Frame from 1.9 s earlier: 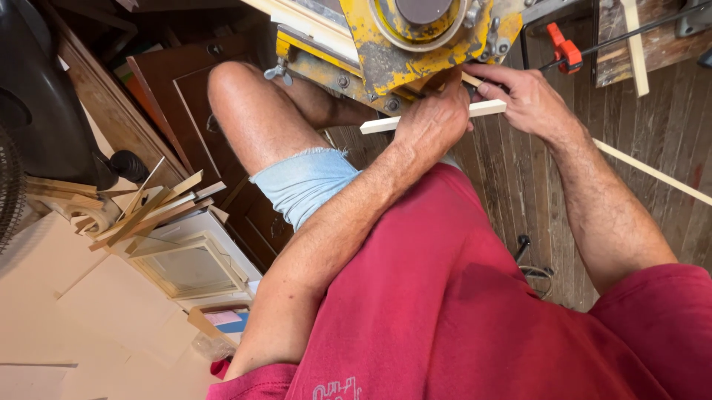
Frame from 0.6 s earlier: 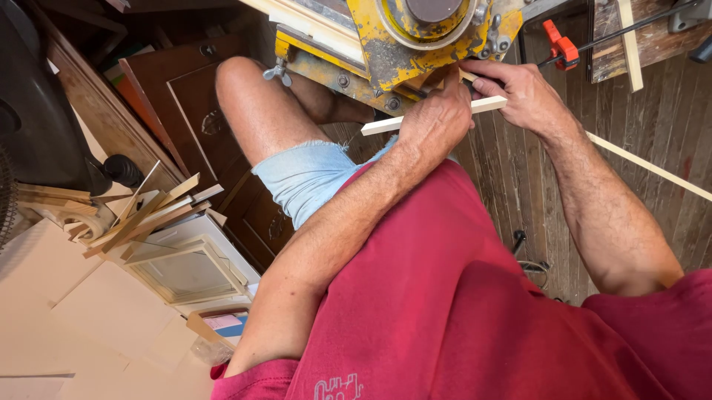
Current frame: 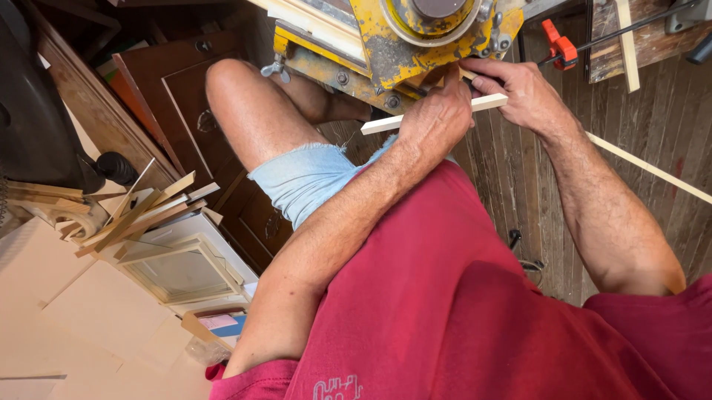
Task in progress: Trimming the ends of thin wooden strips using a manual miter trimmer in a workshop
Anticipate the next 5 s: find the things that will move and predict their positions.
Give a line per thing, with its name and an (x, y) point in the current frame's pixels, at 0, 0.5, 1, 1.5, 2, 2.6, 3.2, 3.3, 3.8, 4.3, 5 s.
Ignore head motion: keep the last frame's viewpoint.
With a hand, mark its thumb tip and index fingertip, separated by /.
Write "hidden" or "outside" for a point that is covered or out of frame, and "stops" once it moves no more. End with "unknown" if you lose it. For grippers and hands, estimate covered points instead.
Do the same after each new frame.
long thin wooden strip: (625, 156) (628, 156) (628, 157) (632, 159) (628, 157) (620, 153) (614, 151) (612, 152) (552, 222) (489, 268) (476, 259)
short mitered wooden strip: (434, 114) (434, 112) (433, 113) (433, 114) (429, 117) (428, 115) (424, 114) (426, 114) (366, 155) (307, 148) (288, 179)
left hand: (473, 123)/(456, 97) (475, 123)/(455, 94) (470, 110)/(456, 100) (463, 100)/(458, 97) (473, 124)/(450, 91) (471, 123)/(449, 91) (467, 123)/(448, 94) (470, 123)/(449, 95) (396, 152)/(386, 164) (343, 149)/(322, 148) (316, 200)/(298, 184)
right hand: (475, 80)/(464, 64) (476, 80)/(464, 62) (476, 77)/(460, 59) (475, 79)/(460, 61) (474, 81)/(463, 63) (474, 79)/(461, 62) (475, 83)/(460, 60) (476, 83)/(459, 61) (478, 172)/(462, 137) (422, 179)/(408, 149) (345, 200)/(351, 195)

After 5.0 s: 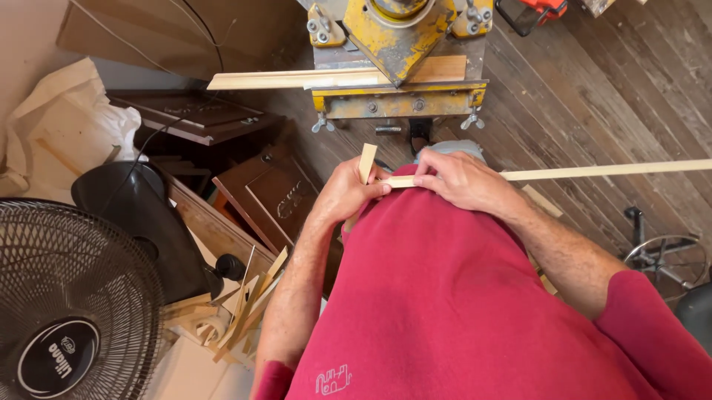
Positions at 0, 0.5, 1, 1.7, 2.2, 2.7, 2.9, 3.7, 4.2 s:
long thin wooden strip: (567, 172) (600, 125) (579, 97) (510, 208) (481, 244) (505, 224) (525, 196) (538, 144) (529, 150)
short mitered wooden strip: (363, 181) (399, 170) (391, 177) (319, 107) (312, 100) (347, 166) (359, 163) (365, 170) (369, 167)
left hand: (392, 191)/(373, 182) (425, 180)/(408, 179) (419, 184)/(412, 175) (339, 102)/(347, 85) (321, 98)/(334, 94) (371, 177)/(369, 171) (380, 172)/(374, 173) (388, 175)/(383, 176) (392, 173)/(387, 174)
right hand: (417, 180)/(420, 177) (446, 166)/(447, 164) (425, 167)/(428, 170) (380, 193)/(379, 198) (372, 196)/(372, 198) (378, 180)/(385, 183) (387, 176)/(394, 175) (419, 102)/(422, 97) (444, 100)/(444, 71)

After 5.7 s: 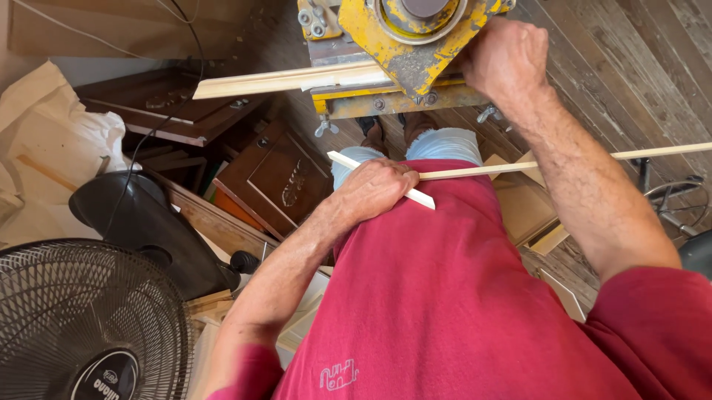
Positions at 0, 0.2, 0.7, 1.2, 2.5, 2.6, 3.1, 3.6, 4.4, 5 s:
long thin wooden strip: (540, 164) (541, 167) (562, 168) (531, 194) outside outside outside outside (692, 179) (530, 94)
short mitered wooden strip: (382, 180) (381, 181) (354, 194) (342, 217) (661, 58) (645, 50) outside outside stops
small wooden push stick: hidden hidden hidden hidden (623, 22) (603, 21) outside outside (544, 161) (343, 113)
left hand: (407, 184)/(401, 187) (406, 184)/(402, 187) (372, 194)/(370, 197) (377, 210)/(372, 211) (647, 28)/(641, 29) (634, 19)/(619, 25) outside outside (544, 143)/(543, 131) (343, 98)/(343, 92)
right hand: (470, 48)/(489, 49) (490, 54)/(487, 47) (516, 180)/(535, 183) (399, 202)/(390, 192) (690, 170)/(669, 155) outside/(689, 156) outside outside/(698, 173) (565, 150)/(555, 140) (505, 94)/(505, 84)

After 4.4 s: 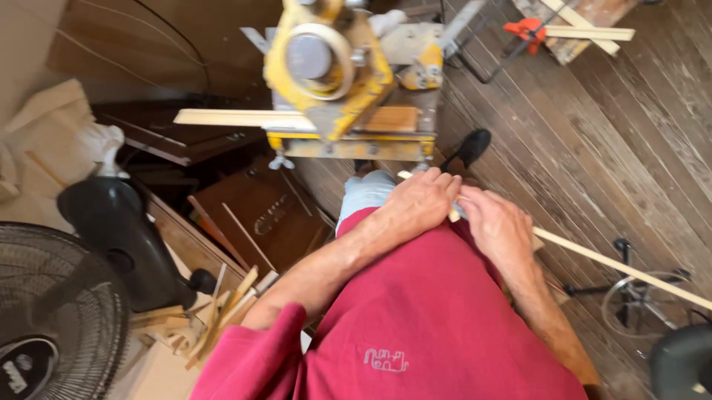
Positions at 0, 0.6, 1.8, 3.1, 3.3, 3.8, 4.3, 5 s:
long thin wooden strip: (567, 244) (419, 148) (408, 129) (439, 131) (433, 129) (452, 130) (449, 131) (445, 131)
small wooden push stick: (453, 213) (271, 144) (293, 143) (386, 135) (384, 119) (389, 114) stops
left hand: (453, 196)/(454, 187) (272, 131)/(273, 127) (294, 130)/(304, 125) (300, 119)/(308, 123) (296, 124)/(303, 126) (299, 124)/(302, 123) (296, 123)/(302, 124) (305, 123)/(310, 124)
right hand: (464, 204)/(458, 195) (407, 147)/(412, 139) (289, 155)/(288, 133) (394, 148)/(401, 146) (391, 120)/(393, 119) (395, 127)/(387, 123) (372, 136)/(372, 125) (380, 135)/(389, 125)

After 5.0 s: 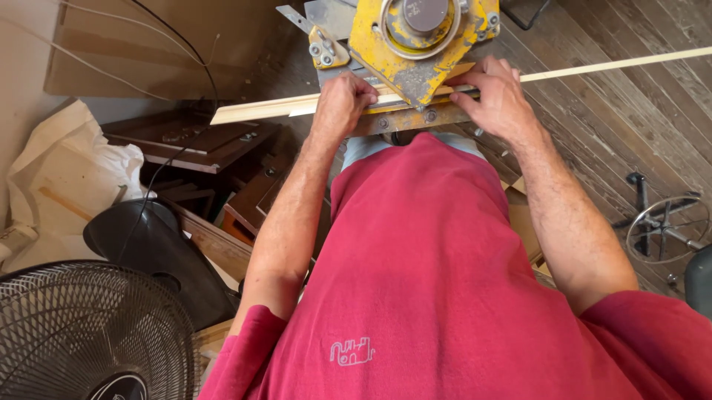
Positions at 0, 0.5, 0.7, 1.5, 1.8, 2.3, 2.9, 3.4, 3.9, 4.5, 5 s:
long thin wooden strip: (534, 77) (527, 78) (529, 77) (529, 77) (519, 75) (515, 72) (524, 71) (519, 73) stops
right hand: (453, 97)/(458, 85) (453, 96)/(456, 84) (453, 96)/(459, 84) (450, 97)/(452, 84) (449, 93)/(459, 85) (440, 82)/(461, 82) (436, 83)/(453, 78) stops

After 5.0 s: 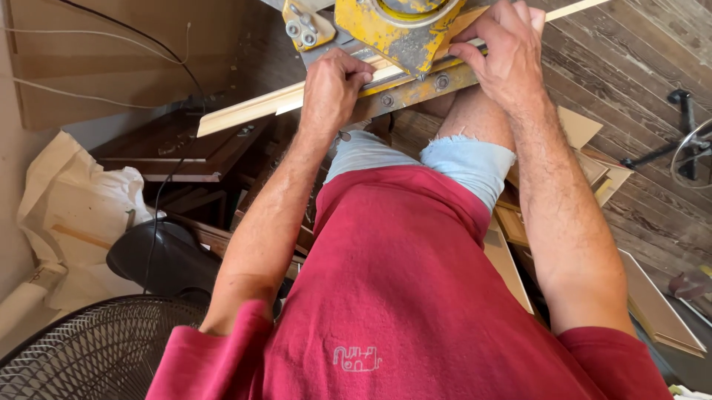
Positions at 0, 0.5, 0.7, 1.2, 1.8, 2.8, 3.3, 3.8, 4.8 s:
long thin wooden strip: (551, 14) (552, 14) (551, 13) (555, 16) (442, 56) (387, 72) (386, 74) (387, 72) (455, 52)
right hand: (445, 49)/(467, 38) (445, 47)/(468, 40) (446, 46)/(467, 39) (447, 47)/(470, 39) (449, 46)/(466, 38) (450, 44)/(459, 42) (451, 44)/(458, 42) (452, 43)/(458, 43) (441, 75)/(458, 45)

